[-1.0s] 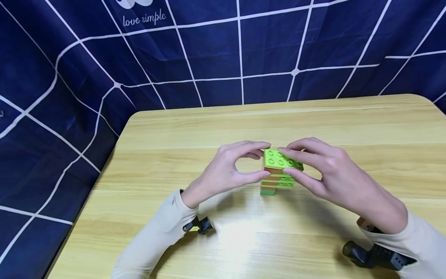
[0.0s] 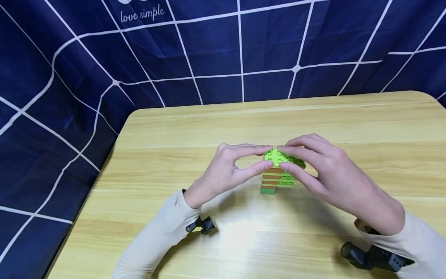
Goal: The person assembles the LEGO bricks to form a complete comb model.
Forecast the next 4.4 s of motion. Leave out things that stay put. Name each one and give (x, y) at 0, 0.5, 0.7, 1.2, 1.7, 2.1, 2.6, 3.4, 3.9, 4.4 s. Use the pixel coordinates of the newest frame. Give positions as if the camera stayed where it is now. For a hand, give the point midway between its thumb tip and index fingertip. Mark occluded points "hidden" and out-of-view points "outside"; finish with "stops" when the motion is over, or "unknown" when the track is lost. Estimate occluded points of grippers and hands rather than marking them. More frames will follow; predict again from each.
green and orange LEGO comb model: (278, 172) (277, 172) (277, 172) (276, 172) (275, 171) (278, 172) (276, 164) (266, 173) (261, 178) (273, 179)
left hand: (278, 159) (277, 158) (277, 158) (277, 158) (278, 158) (278, 159) (276, 143) (278, 152) (269, 167) (276, 163)

